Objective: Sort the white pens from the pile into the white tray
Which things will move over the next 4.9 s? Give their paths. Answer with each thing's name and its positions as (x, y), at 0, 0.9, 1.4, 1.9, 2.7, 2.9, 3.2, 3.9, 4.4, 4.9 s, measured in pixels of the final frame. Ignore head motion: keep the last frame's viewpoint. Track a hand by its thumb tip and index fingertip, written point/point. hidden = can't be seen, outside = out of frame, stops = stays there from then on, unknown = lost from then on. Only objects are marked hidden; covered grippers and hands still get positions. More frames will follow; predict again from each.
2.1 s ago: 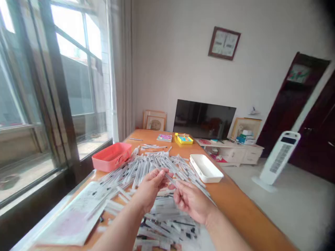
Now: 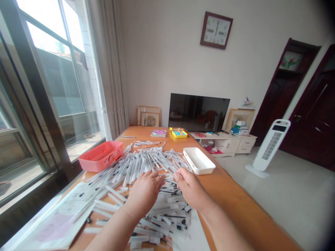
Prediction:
translucent white pen: (169, 176) (166, 172) (165, 173) (164, 174) (164, 174) (163, 174) (162, 174) (138, 177) hidden hidden
left hand: (164, 182)/(167, 180) (161, 169)/(164, 168) (159, 170)/(161, 171) (159, 169)/(161, 170) (159, 169)/(160, 172) (158, 169)/(159, 173) (157, 168)/(157, 173) (141, 163)/(139, 167) (151, 184)/(154, 180) (150, 188)/(156, 189)
right hand: (176, 174)/(179, 183) (176, 169)/(172, 181) (173, 171)/(172, 179) (174, 169)/(171, 181) (172, 172)/(170, 181) (168, 176)/(170, 180) (171, 180)/(172, 178) (179, 182)/(183, 188) (181, 174)/(183, 180) (183, 170)/(183, 173)

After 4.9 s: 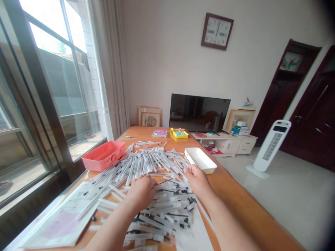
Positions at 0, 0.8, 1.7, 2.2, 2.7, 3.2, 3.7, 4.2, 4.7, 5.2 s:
translucent white pen: hidden hidden hidden (171, 153) (169, 174) (166, 174) (164, 176) (165, 175) (162, 176) (170, 180)
left hand: (153, 187)/(159, 188) (150, 184)/(156, 186) (150, 193)/(156, 196) (152, 190)/(158, 190) (164, 171)/(168, 169) (160, 167)/(162, 166) (158, 165)/(158, 169) (158, 165)/(160, 163) (151, 162)/(149, 167) (153, 163)/(154, 168)
right hand: (185, 169)/(185, 173) (177, 164)/(176, 165) (166, 158)/(168, 158) (173, 155)/(173, 157) (174, 172)/(174, 178) (174, 176)/(170, 185) (169, 182)/(170, 189) (172, 177)/(170, 188) (171, 183)/(173, 190) (179, 184)/(181, 188)

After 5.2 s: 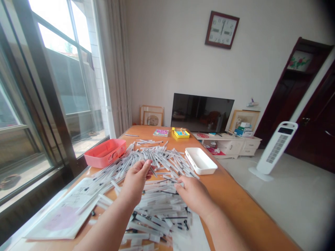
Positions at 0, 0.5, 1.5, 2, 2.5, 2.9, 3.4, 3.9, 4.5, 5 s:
translucent white pen: (169, 178) (174, 174) (175, 174) (167, 173) (167, 173) (167, 173) (167, 174) (164, 173) (153, 168) (153, 173)
left hand: (152, 161)/(153, 166) (166, 178)/(169, 173) (169, 171)/(170, 174) (162, 167)/(163, 169) (163, 167)/(163, 169) (163, 167)/(163, 169) (162, 167)/(163, 170) (160, 166)/(159, 171) (151, 161)/(150, 165) (152, 174)/(151, 179)
right hand: (178, 183)/(180, 187) (183, 170)/(183, 181) (181, 169)/(181, 177) (176, 173)/(173, 182) (173, 176)/(173, 182) (172, 177)/(173, 180) (173, 176)/(173, 181) (172, 180)/(174, 182) (179, 178)/(180, 181) (184, 182)/(184, 187)

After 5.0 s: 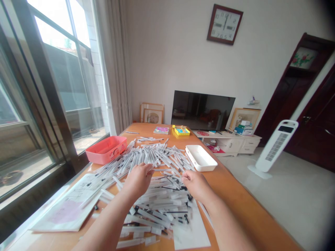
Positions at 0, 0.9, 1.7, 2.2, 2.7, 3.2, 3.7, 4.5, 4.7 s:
translucent white pen: hidden hidden hidden (160, 171) (158, 169) (163, 173) (171, 169) (173, 171) (171, 169)
left hand: (154, 170)/(153, 175) (151, 180)/(157, 181) (152, 176)/(157, 177) (152, 160)/(159, 163) (154, 159)/(157, 162) (143, 154)/(146, 155) (165, 172)/(167, 171) (167, 176)/(170, 176) (164, 171)/(166, 166)
right hand: (184, 178)/(185, 183) (181, 166)/(179, 168) (171, 163)/(172, 164) (164, 166)/(159, 174) (161, 173)/(162, 184) (172, 177)/(171, 180) (181, 163)/(179, 171) (179, 169)/(182, 177) (181, 166)/(183, 174)

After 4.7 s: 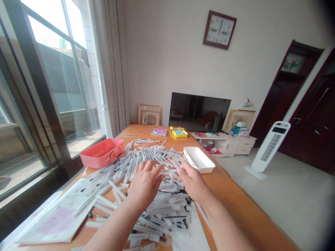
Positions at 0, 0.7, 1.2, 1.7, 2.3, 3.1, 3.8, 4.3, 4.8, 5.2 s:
translucent white pen: (169, 172) (162, 172) (162, 172) (162, 173) (162, 173) (160, 174) (153, 170) hidden hidden hidden
left hand: (162, 174)/(164, 169) (158, 164)/(160, 167) (158, 164)/(160, 169) (158, 165)/(160, 169) (158, 165)/(159, 169) (157, 165)/(155, 171) (152, 175)/(151, 179) unknown
right hand: (179, 169)/(181, 177) (168, 177)/(169, 180) (168, 174)/(167, 181) (165, 177)/(168, 181) (166, 177)/(167, 184) (169, 176)/(169, 177) (179, 182)/(178, 187) (179, 170)/(177, 173) (174, 166)/(173, 167) (171, 165)/(171, 165)

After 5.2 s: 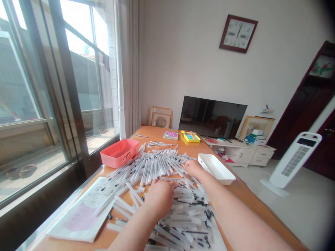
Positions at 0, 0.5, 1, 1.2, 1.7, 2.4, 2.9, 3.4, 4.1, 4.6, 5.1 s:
translucent white pen: hidden (181, 167) (181, 183) (184, 186) (184, 180) (185, 182) (186, 183) (184, 182) (185, 182) (184, 183) (183, 185)
left hand: (172, 191)/(176, 195) (170, 178)/(174, 176) (164, 165)/(167, 161) (168, 167)/(170, 163) (175, 169)/(174, 172) (174, 169)/(169, 184) (177, 173)/(174, 181) (173, 170)/(168, 185) (176, 172)/(169, 188) (173, 174)/(168, 187) (169, 178)/(164, 190)
right hand: (186, 171)/(187, 171) (184, 168)/(185, 169) (188, 191)/(189, 192) (190, 191)/(187, 194) (198, 186)/(197, 192) (199, 188)/(197, 190) (198, 188)/(197, 190) (198, 188)/(196, 191) (198, 189)/(196, 191) (198, 189)/(196, 191) (199, 194)/(198, 192)

